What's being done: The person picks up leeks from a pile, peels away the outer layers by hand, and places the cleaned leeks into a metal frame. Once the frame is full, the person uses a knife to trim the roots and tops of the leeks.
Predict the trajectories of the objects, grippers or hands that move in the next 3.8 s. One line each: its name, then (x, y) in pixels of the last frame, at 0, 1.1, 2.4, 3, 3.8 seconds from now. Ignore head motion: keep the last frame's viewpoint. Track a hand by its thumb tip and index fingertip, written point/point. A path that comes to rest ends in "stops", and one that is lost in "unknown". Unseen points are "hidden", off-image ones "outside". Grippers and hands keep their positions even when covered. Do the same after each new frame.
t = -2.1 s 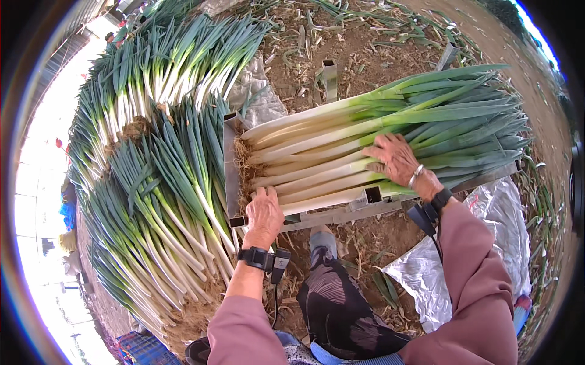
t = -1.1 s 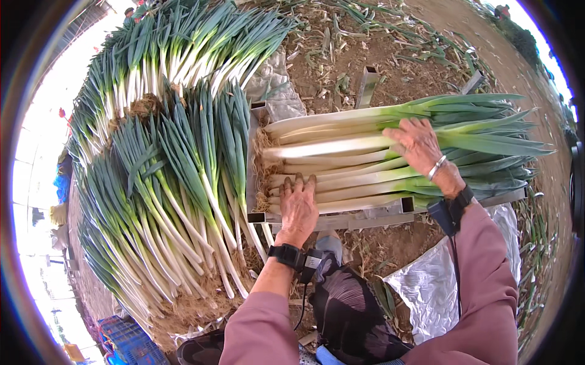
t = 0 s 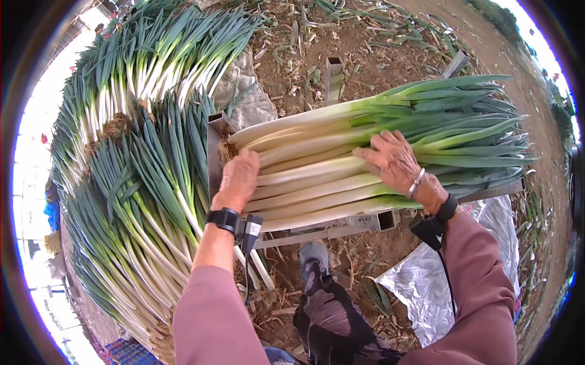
bunch of thick leeks: hidden hidden (139, 338) (195, 250) (140, 268)
left hand: (250, 169)/(254, 164) (251, 182)/(258, 168) outside/(160, 360) outside (203, 344)/(200, 334)
right hand: (367, 167)/(359, 154) (348, 162)/(349, 149) (171, 281)/(171, 263) (217, 258)/(223, 251) (156, 299)/(157, 286)

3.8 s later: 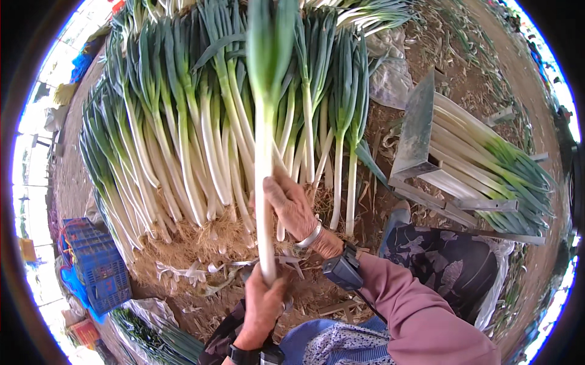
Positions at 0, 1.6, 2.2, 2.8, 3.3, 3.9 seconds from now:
bunch of thick leeks: (265, 128) (277, 153) (281, 159) (317, 185) outside outside
pair of slender leeks: (346, 146) (347, 146) (351, 154) (324, 170) (297, 316) outside
left hand: (288, 274)/(276, 258) (294, 265)/(293, 258) (294, 263)/(290, 254) (323, 271)/(301, 242) outside outside
right hand: (267, 181)/(259, 167) (330, 183)/(339, 177) (344, 195)/(357, 192) (302, 224)/(299, 221) (293, 218)/(286, 223) outside

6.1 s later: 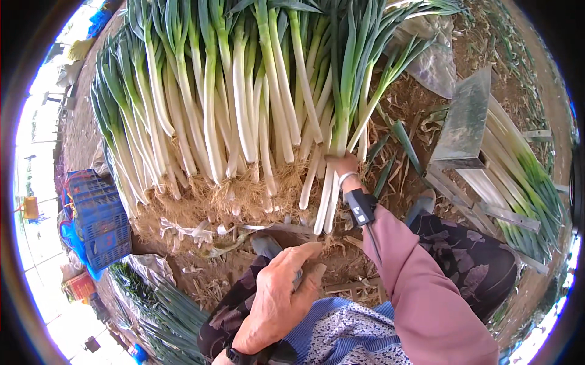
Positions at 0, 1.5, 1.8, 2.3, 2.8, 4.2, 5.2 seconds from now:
bunch of thick leeks: (340, 137) (307, 110) (314, 115) (323, 116) (327, 118) (362, 207) hidden
slender leek: (370, 109) (370, 109) (366, 107) (382, 126) (307, 116) (362, 217) (210, 351)
left hand: (320, 270)/(317, 248) (323, 260)/(321, 243) (318, 269)/(317, 250) (325, 257)/(313, 240) (325, 263)/(314, 241) (345, 327)/(339, 302) outside
right hand: (327, 157)/(334, 155) (367, 130)/(365, 135) (345, 142)/(357, 141) (366, 156)/(369, 149) (350, 152)/(365, 149) (359, 218)/(340, 226) (157, 317)/(164, 297)

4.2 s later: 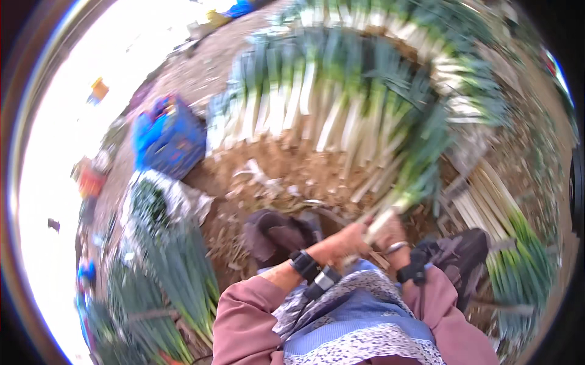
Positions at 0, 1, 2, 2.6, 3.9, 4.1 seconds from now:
bunch of thick leeks: (398, 201) hidden hidden (399, 195) (404, 202) (415, 193)
slender leek: (398, 201) (245, 233) (197, 335) hidden hidden hidden
left hand: (369, 251)/(369, 238) (210, 293)/(208, 294) (204, 331)/(186, 331) (318, 158)/(315, 149) (365, 245)/(360, 243) (377, 231)/(376, 230)
right hand: (394, 207)/(379, 211) (272, 155)/(275, 159) (349, 163)/(346, 166) (402, 209)/(401, 211) (387, 221)/(392, 224) (398, 209)/(396, 212)

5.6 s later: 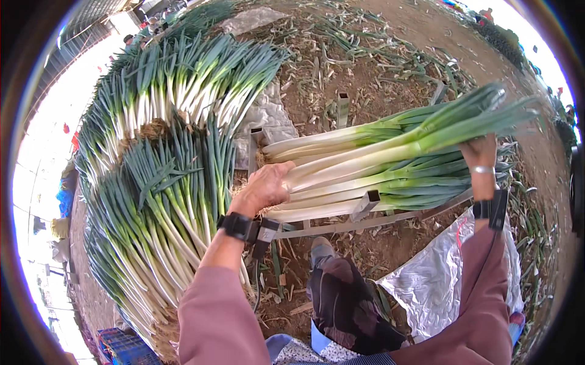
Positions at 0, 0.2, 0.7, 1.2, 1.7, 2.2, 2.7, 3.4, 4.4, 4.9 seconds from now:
bunch of thick leeks: (393, 151) (385, 163) (380, 163) (371, 140) (362, 141) stops
left hand: (287, 192)/(292, 171) (298, 191)/(301, 177) (294, 195)/(297, 176) (278, 158)/(282, 150) (275, 156)/(278, 152) (291, 169)/(295, 163) (287, 165)/(292, 163) (286, 167)/(286, 169) (284, 166)/(286, 165) (282, 164)/(284, 164)
right hand: (487, 122)/(474, 117) (480, 153)/(481, 147) (396, 163)/(394, 151) (386, 144)/(384, 133) (375, 142)/(373, 138) (375, 143)/(373, 132) stops

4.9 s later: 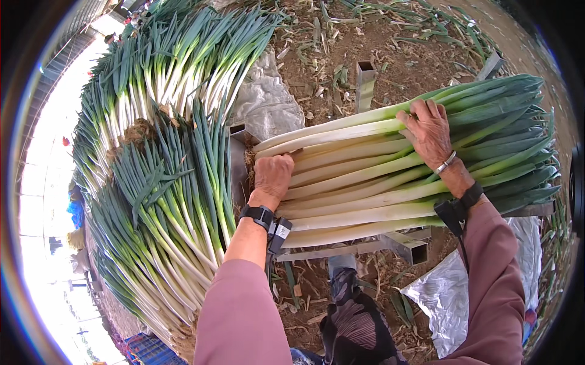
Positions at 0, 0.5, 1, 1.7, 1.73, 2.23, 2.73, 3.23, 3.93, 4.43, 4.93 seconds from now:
bunch of thick leeks: (386, 126) (388, 138) (389, 137) (406, 141) (406, 141) hidden hidden hidden hidden hidden hidden
thick leek: (411, 193) (411, 193) (411, 193) (420, 210) (424, 210) (434, 159) (396, 124) (399, 123) (389, 129) (395, 127) (400, 121)
left hand: (282, 164)/(285, 164) (145, 200)/(142, 196) (292, 164)/(293, 150) (299, 191)/(296, 166) (307, 201)/(307, 177) (298, 194)/(291, 179) (288, 163)/(293, 147) (284, 161)/(284, 146) (291, 162)/(288, 148) (285, 160)/(293, 150) (283, 170)/(284, 159)
right hand: (407, 130)/(403, 116) (410, 139)/(405, 126) (409, 139)/(403, 126) (446, 215)/(442, 195) (448, 214)/(444, 195) (475, 159)/(458, 141) (419, 127)/(412, 110) (420, 128)/(416, 114) (402, 149)/(394, 129) (406, 145)/(396, 127) (429, 199)/(424, 182)

